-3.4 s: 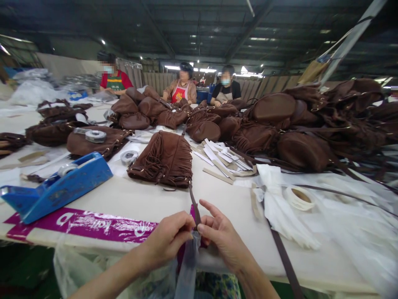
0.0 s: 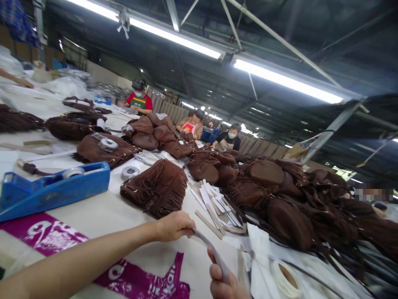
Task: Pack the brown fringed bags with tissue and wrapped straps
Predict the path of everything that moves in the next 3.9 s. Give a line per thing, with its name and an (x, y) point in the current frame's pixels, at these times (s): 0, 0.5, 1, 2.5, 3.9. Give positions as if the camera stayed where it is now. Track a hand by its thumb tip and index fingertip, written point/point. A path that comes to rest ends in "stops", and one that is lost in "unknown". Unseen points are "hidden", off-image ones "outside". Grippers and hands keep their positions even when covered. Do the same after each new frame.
brown strap in clear plastic sleeve: (208, 247) (218, 228) (189, 227) (173, 194) (177, 201)
left hand: (195, 234)/(194, 242) (201, 232)/(195, 241) (190, 226)/(188, 235) (172, 192)/(172, 198) (174, 198)/(172, 204)

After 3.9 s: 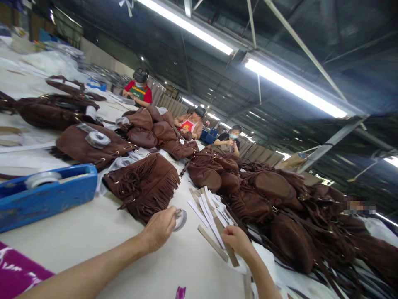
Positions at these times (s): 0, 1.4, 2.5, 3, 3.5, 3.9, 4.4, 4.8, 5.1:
brown strap in clear plastic sleeve: (179, 219) (190, 244) (186, 233) (186, 235) (196, 248) (196, 255) (194, 252) (195, 246) (204, 271)
white and tan cardboard strip: (228, 243) (209, 240) (195, 230) (199, 231) (196, 239) (199, 245) (204, 250) (225, 254) (209, 262)
left hand: (176, 215)/(173, 222) (196, 234)/(192, 249) (196, 226)/(195, 238) (195, 228)/(190, 246) (199, 241)/(203, 246) (196, 249)/(203, 253) (192, 244)/(199, 246) (188, 242)/(189, 246) (199, 271)/(199, 272)
right hand: (225, 235)/(225, 240) (207, 237)/(207, 241) (197, 226)/(195, 218) (203, 228)/(197, 225) (200, 230)/(196, 230) (208, 232)/(201, 234) (210, 227)/(205, 230) (221, 235)/(217, 239) (214, 279)/(208, 270)

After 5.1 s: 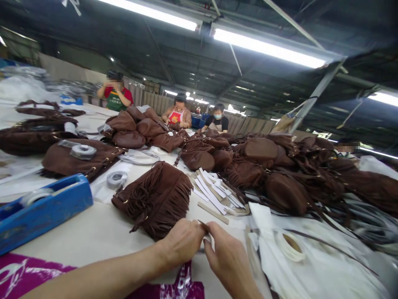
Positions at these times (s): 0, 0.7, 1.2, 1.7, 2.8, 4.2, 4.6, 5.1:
brown strap in clear plastic sleeve: (204, 236) (201, 221) (204, 215) (208, 224) (206, 226) (204, 235) (206, 237) (205, 230)
white and tan cardboard strip: (205, 228) (202, 214) (224, 236) (216, 253) (209, 226) (204, 230) (206, 232) (205, 228)
left hand: (198, 237)/(200, 238) (200, 218)/(203, 217) (202, 220)/(203, 220) (202, 232)/(206, 215) (200, 230)/(205, 227) (201, 232)/(202, 240) (200, 233)/(203, 238) (200, 230)/(200, 236)
right hand: (211, 239)/(205, 233) (210, 213)/(204, 211) (222, 231)/(218, 231) (208, 233)/(208, 231) (214, 249)/(212, 233) (207, 229)/(209, 234) (208, 232)/(205, 235) (213, 233)/(214, 220)

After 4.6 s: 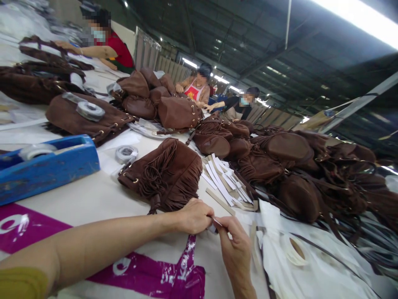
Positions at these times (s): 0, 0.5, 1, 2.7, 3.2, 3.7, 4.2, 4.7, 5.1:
brown strap in clear plastic sleeve: (214, 226) (214, 219) (209, 218) hidden hidden (221, 215) (219, 212) stops
white and tan cardboard strip: (215, 222) (215, 217) (210, 217) hidden hidden (219, 214) (218, 211) stops
right hand: (219, 223)/(214, 225) (224, 225)/(227, 213) (216, 223)/(208, 217) outside outside (277, 270)/(267, 270) (221, 221)/(216, 226) (220, 219)/(218, 229) (219, 217)/(219, 232)

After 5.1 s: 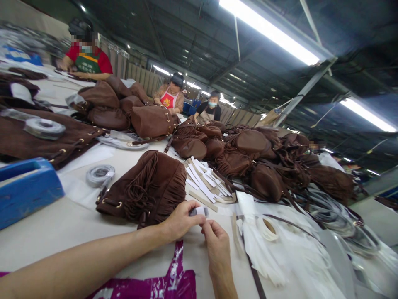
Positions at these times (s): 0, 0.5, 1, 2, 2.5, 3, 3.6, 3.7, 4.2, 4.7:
brown strap in clear plastic sleeve: (200, 213) (201, 214) (201, 211) (191, 204) (192, 206) (192, 204) (193, 204) (192, 203) (195, 207) (199, 206)
white and tan cardboard strip: (200, 212) (199, 214) (199, 211) (193, 201) (194, 203) (194, 202) (194, 202) (193, 202) (197, 206) (199, 207)
left hand: (203, 218)/(203, 217) (203, 215)/(201, 218) (202, 212)/(199, 213) (197, 197)/(190, 200) (197, 199)/(192, 201) (196, 198)/(192, 200) (196, 198)/(192, 200) (196, 198)/(192, 200) (201, 202)/(193, 204) (203, 204)/(196, 208)
right hand: (202, 218)/(204, 232) (200, 217)/(202, 219) unknown

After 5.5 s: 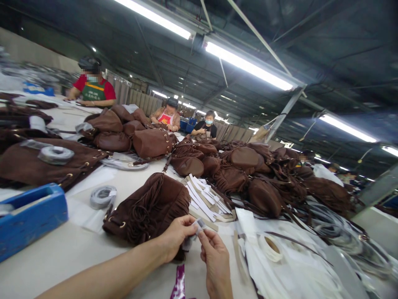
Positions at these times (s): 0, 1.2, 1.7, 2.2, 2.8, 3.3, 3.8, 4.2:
brown fringed bag: (149, 208) (149, 208) (149, 208) (149, 208) (149, 208) (161, 222) (158, 227) (160, 225)
brown strap in clear plastic sleeve: (195, 232) (200, 245) (199, 247) (202, 246) (202, 247) (210, 239) stops
white and tan cardboard strip: (198, 229) (205, 242) (205, 244) (203, 245) (202, 246) hidden hidden hidden
left hand: (203, 227)/(197, 229) (198, 230)/(200, 234) (197, 237)/(198, 237) (196, 236)/(197, 241) (177, 274)/(192, 258) (117, 250)/(128, 235) (138, 266)/(153, 254) (149, 201)/(154, 201)
right hand: (200, 231)/(199, 233) (210, 244)/(211, 256) (208, 246)/(209, 254) (205, 241)/(201, 255) (204, 244)/(202, 247) (176, 255)/(178, 229) (168, 251)/(169, 244) (172, 261)/(176, 255)

